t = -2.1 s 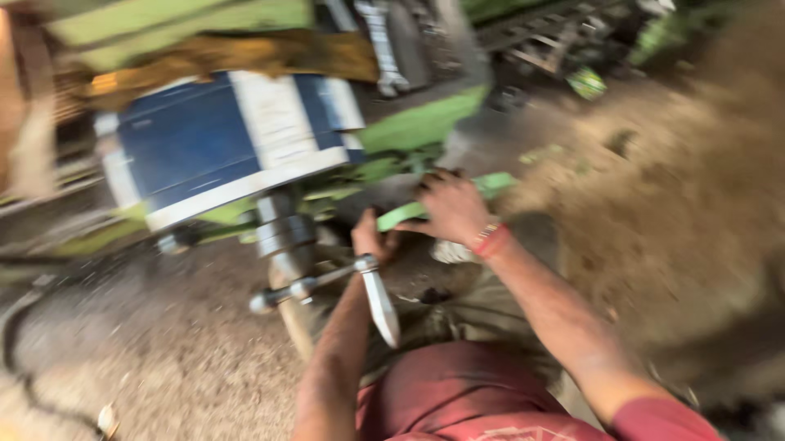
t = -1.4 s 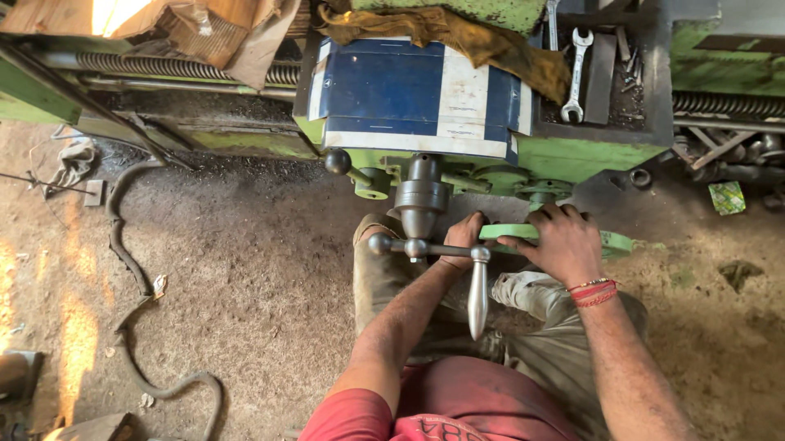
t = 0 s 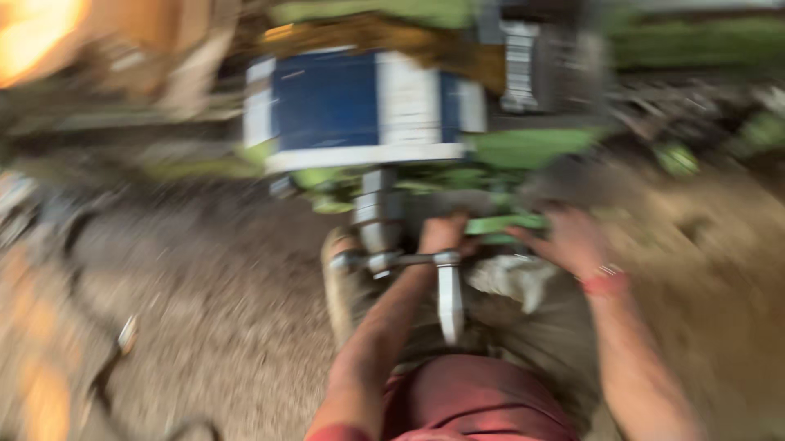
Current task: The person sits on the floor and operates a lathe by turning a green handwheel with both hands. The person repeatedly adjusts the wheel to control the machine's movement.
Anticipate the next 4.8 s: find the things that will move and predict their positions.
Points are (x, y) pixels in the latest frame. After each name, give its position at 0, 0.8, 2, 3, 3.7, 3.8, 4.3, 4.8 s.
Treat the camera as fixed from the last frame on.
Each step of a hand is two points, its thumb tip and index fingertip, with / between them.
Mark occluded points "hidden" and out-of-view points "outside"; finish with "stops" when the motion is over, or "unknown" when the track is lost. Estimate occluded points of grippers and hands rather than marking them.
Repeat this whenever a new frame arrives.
right hand: (511, 232)/(535, 209) (502, 236)/(532, 209) (498, 236)/(532, 206) (496, 236)/(531, 206) (496, 239)/(531, 210) stops

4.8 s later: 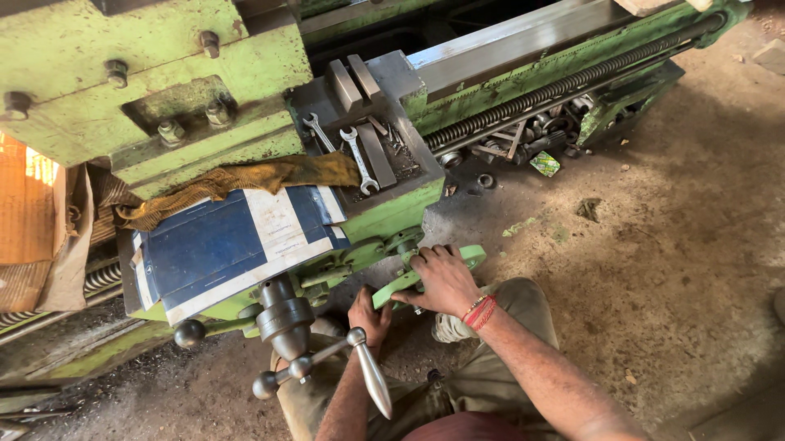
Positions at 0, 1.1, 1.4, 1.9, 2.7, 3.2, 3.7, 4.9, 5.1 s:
green lathe handwheel: (428, 276) (429, 276) (435, 270) (438, 268) (441, 267) (437, 270) (441, 271) (442, 260) (441, 260)
left hand: (388, 298)/(372, 289) (390, 299)/(376, 292) (403, 312)/(383, 280) (428, 305)/(390, 266) (429, 309)/(388, 272) (395, 301)/(391, 275) (390, 274)/(395, 277) (427, 283)/(396, 255) (424, 284)/(388, 259)
right hand: (398, 300)/(418, 264) (394, 300)/(415, 264) (394, 299)/(414, 264) (394, 285)/(400, 254) (433, 299)/(436, 283) (412, 317)/(428, 316) (413, 323)/(414, 338) (420, 255)/(438, 252) (415, 258)/(434, 253)

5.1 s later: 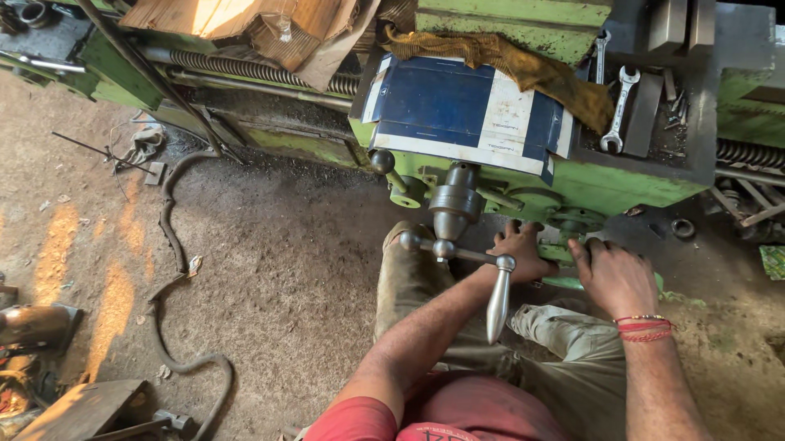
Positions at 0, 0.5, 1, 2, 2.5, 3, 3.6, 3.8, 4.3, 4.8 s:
green lathe handwheel: (592, 266) (582, 253) (584, 262) (575, 271) stops
left hand: (556, 272)/(536, 226) (563, 266)/(550, 239) (545, 270)/(540, 235) (524, 270)/(529, 243) (523, 269)/(529, 244) (524, 269)/(527, 244) (523, 267)/(526, 245) (523, 268)/(526, 245) (519, 266)/(524, 244) (516, 265)/(523, 244)
right hand: (571, 245)/(591, 254) (552, 254)/(581, 243) (561, 264)/(596, 245) (537, 272)/(578, 255) (534, 274)/(574, 254) (537, 272)/(574, 253) (534, 270)/(571, 252) stops

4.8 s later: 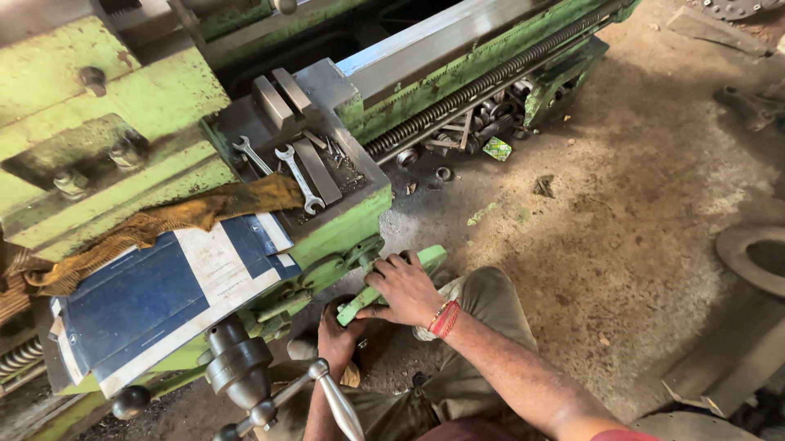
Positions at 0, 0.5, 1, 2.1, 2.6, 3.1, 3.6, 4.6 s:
right hand: (361, 319)/(372, 280) (359, 322)/(371, 282) (372, 311)/(383, 273) (371, 312)/(380, 272) (375, 303)/(385, 267) (371, 310)/(378, 272) (368, 317)/(379, 278) (364, 322)/(379, 281)

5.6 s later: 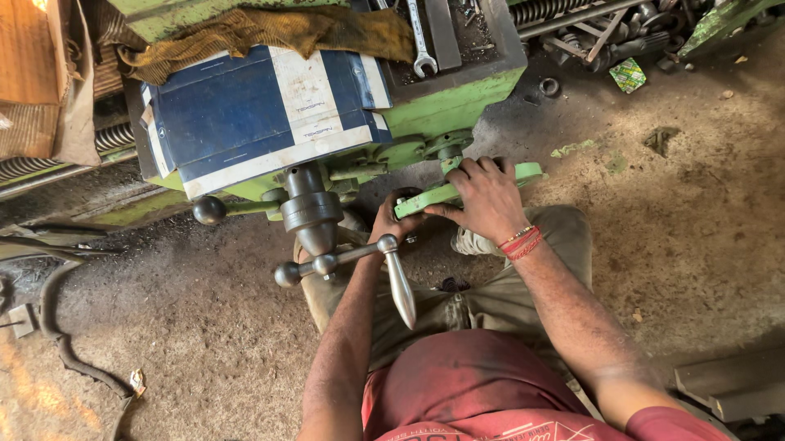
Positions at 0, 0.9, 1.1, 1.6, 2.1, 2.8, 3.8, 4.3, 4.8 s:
left hand: (424, 217)/(414, 192) (422, 216)/(414, 191) (422, 215)/(414, 191) (421, 217)/(414, 193) (417, 218)/(413, 194) (414, 219)/(412, 196) (426, 227)/(396, 193) (422, 219)/(396, 196) (427, 221)/(402, 192)
right hand: (430, 215)/(455, 180) (427, 213)/(452, 183) (426, 214)/(451, 182) (424, 214)/(448, 183) (420, 216)/(443, 180) (418, 218)/(438, 181) stops

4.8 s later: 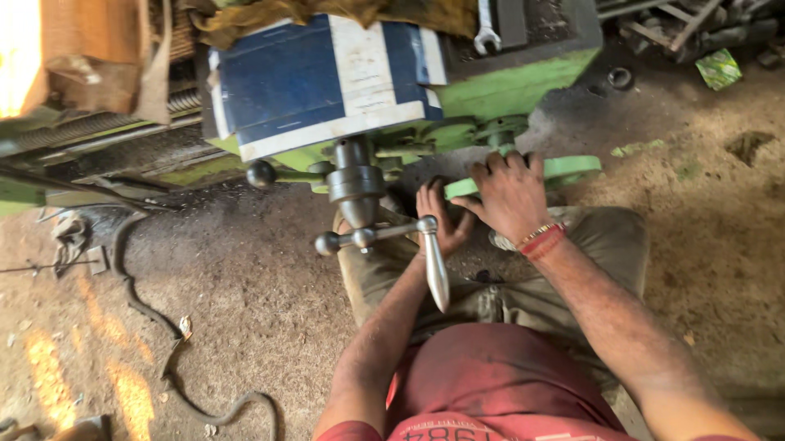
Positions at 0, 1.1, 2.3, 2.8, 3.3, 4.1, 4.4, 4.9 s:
left hand: (469, 210)/(446, 178) (460, 191)/(457, 176) (462, 194)/(453, 174) (456, 187)/(452, 172) (459, 190)/(454, 172) stops
right hand: (458, 203)/(481, 172) (507, 184)/(531, 150) (499, 186)/(525, 154) (498, 184)/(525, 151) (499, 182)/(529, 153) (498, 189)/(525, 152) stops

